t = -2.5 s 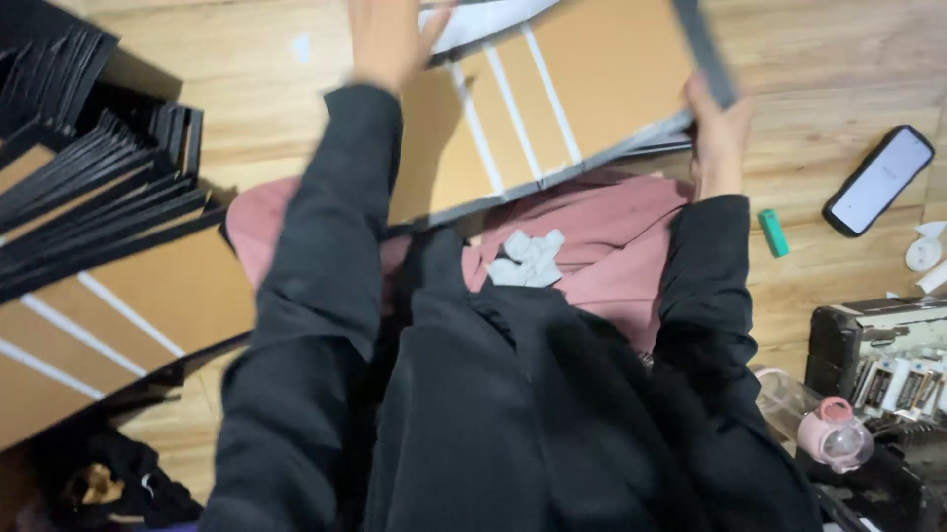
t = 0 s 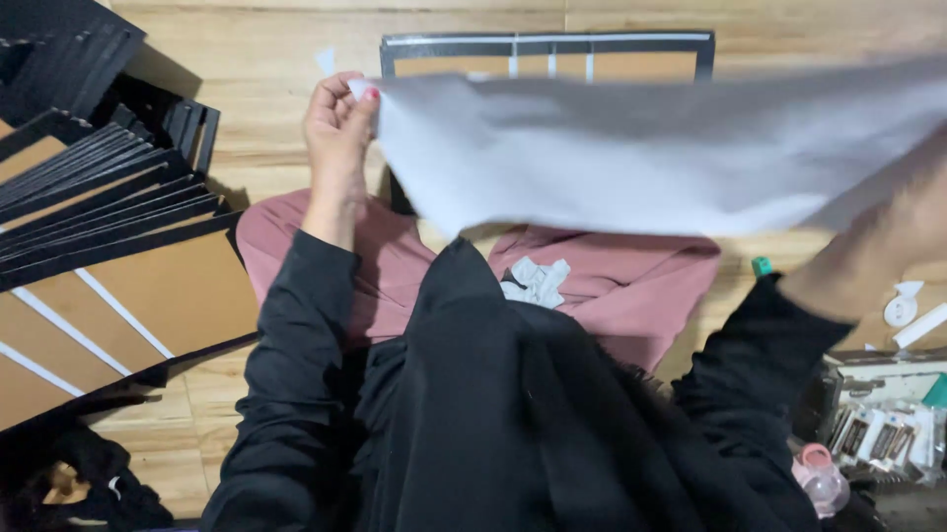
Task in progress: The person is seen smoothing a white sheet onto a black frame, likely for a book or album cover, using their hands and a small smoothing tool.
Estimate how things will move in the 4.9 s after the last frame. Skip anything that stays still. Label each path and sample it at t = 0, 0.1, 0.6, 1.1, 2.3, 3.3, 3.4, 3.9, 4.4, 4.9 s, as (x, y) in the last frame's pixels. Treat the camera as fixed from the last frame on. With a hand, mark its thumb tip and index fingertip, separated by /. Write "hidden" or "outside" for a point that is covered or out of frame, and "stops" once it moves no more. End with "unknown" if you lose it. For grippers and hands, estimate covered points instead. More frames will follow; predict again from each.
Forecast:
glossy white sheet: (636, 151) (612, 153) (551, 118) (549, 112) (549, 117) (556, 121) (555, 123) (549, 127) stops
left hand: (374, 96)/(360, 81) (375, 91)/(365, 89) (394, 60)/(391, 63) (385, 63)/(391, 57) (384, 73)/(376, 54) (396, 59)/(372, 60) (396, 91)/(372, 93) (392, 153)/(390, 164) (398, 152)/(387, 170) (401, 153)/(390, 169)

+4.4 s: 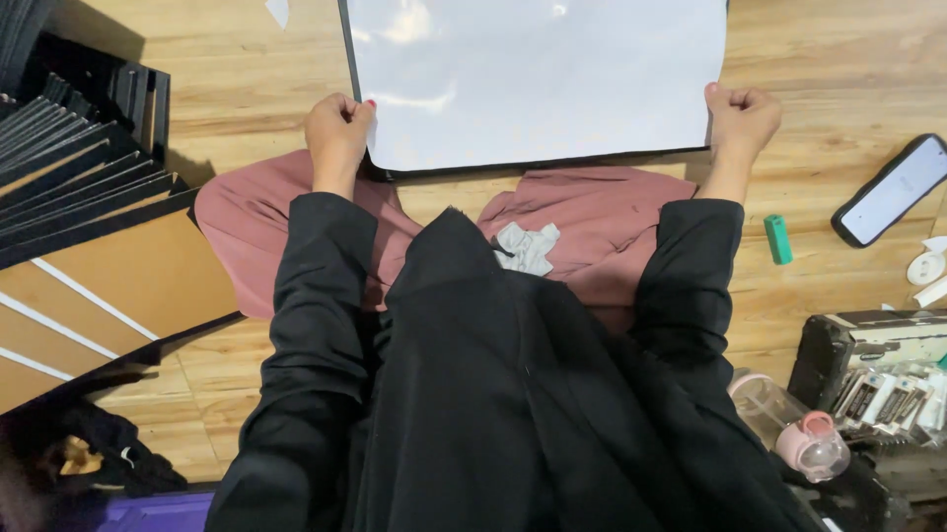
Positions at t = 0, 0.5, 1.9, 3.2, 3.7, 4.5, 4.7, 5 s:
left hand: (365, 105)/(354, 126) (369, 106)/(357, 126) (533, 76)/(520, 9) (541, 64)/(525, 6) (515, 20)/outside (612, 38)/outside (617, 23)/outside (626, 25)/outside
right hand: (713, 85)/(729, 113) (708, 90)/(718, 103) (592, 86)/(634, 27) (646, 56)/(694, 25) outside outside outside outside

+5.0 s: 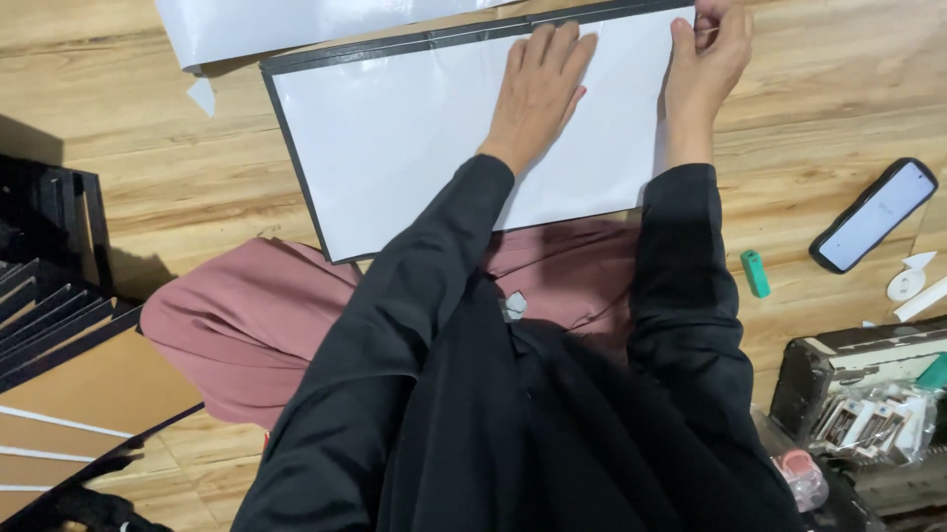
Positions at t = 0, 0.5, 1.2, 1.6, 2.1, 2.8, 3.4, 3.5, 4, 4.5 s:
left hand: (578, 83)/(583, 36) (580, 76)/(585, 39) (576, 83)/(604, 40) (606, 102)/(616, 29) (627, 113)/(660, 45) (643, 77)/(674, 23) (649, 106)/(683, 29) (649, 119)/(678, 23) (535, 127)/(509, 43) (462, 165)/(441, 98)
right hand: (683, 21)/(693, 11) (713, 42)/(698, 53) (693, 13)/(700, 22) (692, 13)/(698, 26) (719, 17)/(710, 19) (680, 144)/(691, 157) (700, 160)/(709, 159) (724, 148)/(738, 122) (634, 92)/(694, 43) (516, 174)/(538, 103)

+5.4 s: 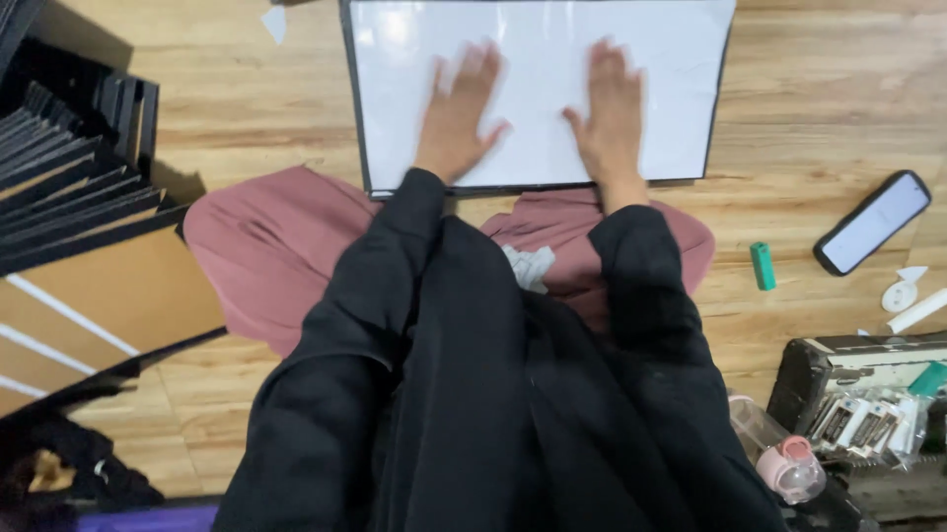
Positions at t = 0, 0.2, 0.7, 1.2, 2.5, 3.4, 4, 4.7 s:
small crumpled grey cloth: (528, 267) (528, 267) (528, 267) (528, 267) (528, 267) (528, 267) (476, 315) (635, 149)
left hand: (507, 126)/(500, 60) (483, 99)/(466, 39) (541, 60)/(545, 1) (539, 59)/outside (384, 107)/(328, 78) (585, 217)/(604, 159) (444, 329)/(436, 327) (626, 257)/(619, 256)
right hand: (559, 107)/(594, 50) (566, 83)/(597, 30) (549, 58)/(578, 4) (551, 45)/outside (646, 115)/(700, 105) (559, 257)/(532, 236) (471, 322)/(465, 302) (670, 124)/(658, 126)

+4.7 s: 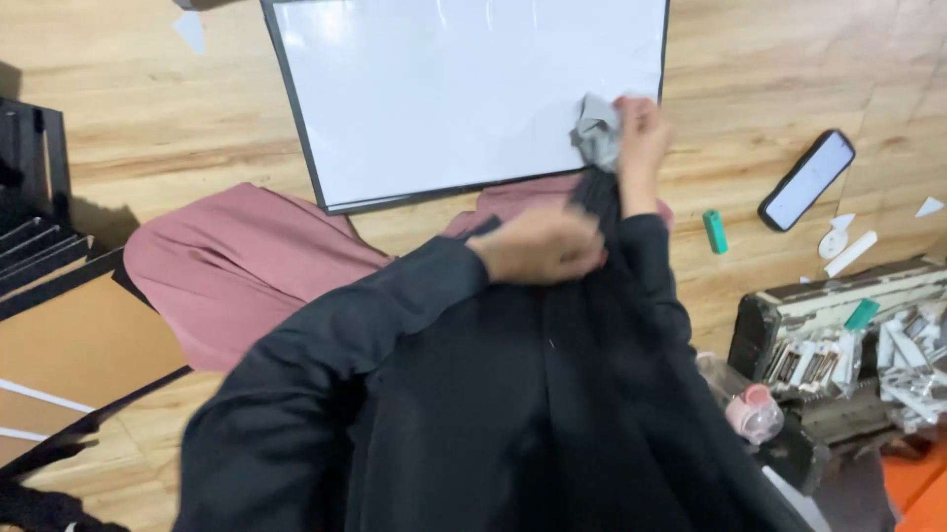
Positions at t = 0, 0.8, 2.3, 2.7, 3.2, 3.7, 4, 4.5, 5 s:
small crumpled grey cloth: (596, 130) (594, 131) (640, 63) (652, 41) (655, 61) (656, 29) (653, 62) (665, 14) outside
left hand: (605, 249)/(596, 247) (446, 330)/(448, 332) (540, 132)/(546, 70) (544, 123)/(545, 70) (532, 134)/(544, 67) (533, 135)/(542, 68) (534, 130)/(543, 66) (538, 132)/(545, 68) (536, 140)/(545, 72)
right hand: (630, 106)/(619, 108) (591, 131)/(599, 114) (652, 48)/(653, 55) (651, 51)/(655, 46) (644, 40)/(652, 55) (656, 37)/(658, 48) (646, 50)/(649, 53) (654, 27)/(649, 28) outside

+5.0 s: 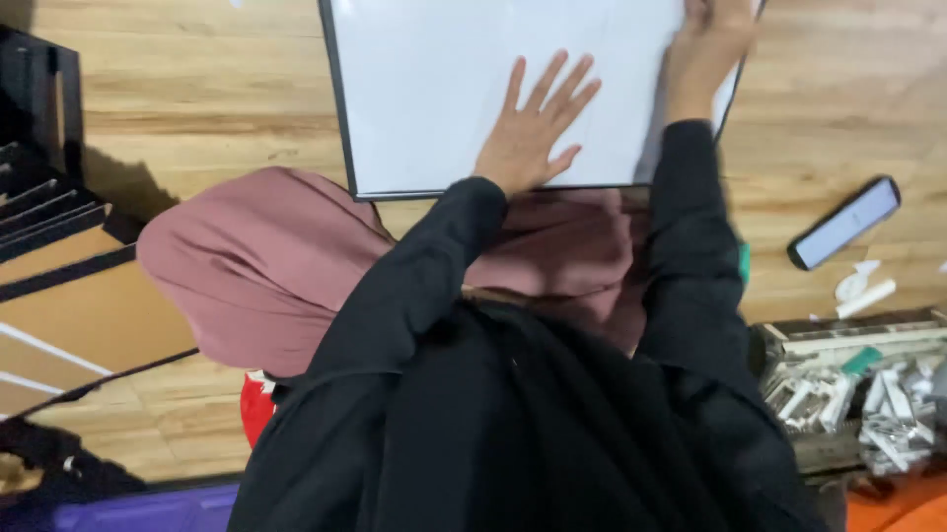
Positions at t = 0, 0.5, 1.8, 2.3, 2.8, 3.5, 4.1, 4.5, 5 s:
small crumpled grey cloth: (698, 7) (660, 17) (569, 72) (592, 31) outside (735, 94) (748, 86) (697, 110) (689, 87)
left hand: (574, 161)/(598, 94) (577, 159)/(599, 90) (524, 126)/(493, 45) (540, 126)/(512, 52) (552, 101)/(557, 48) (603, 134)/(633, 88) (605, 135)/(639, 84) (601, 147)/(637, 94) (603, 138)/(633, 81)
right hand: (682, 21)/(688, 10) (689, 13)/(683, 4) (561, 87)/(558, 95) unknown

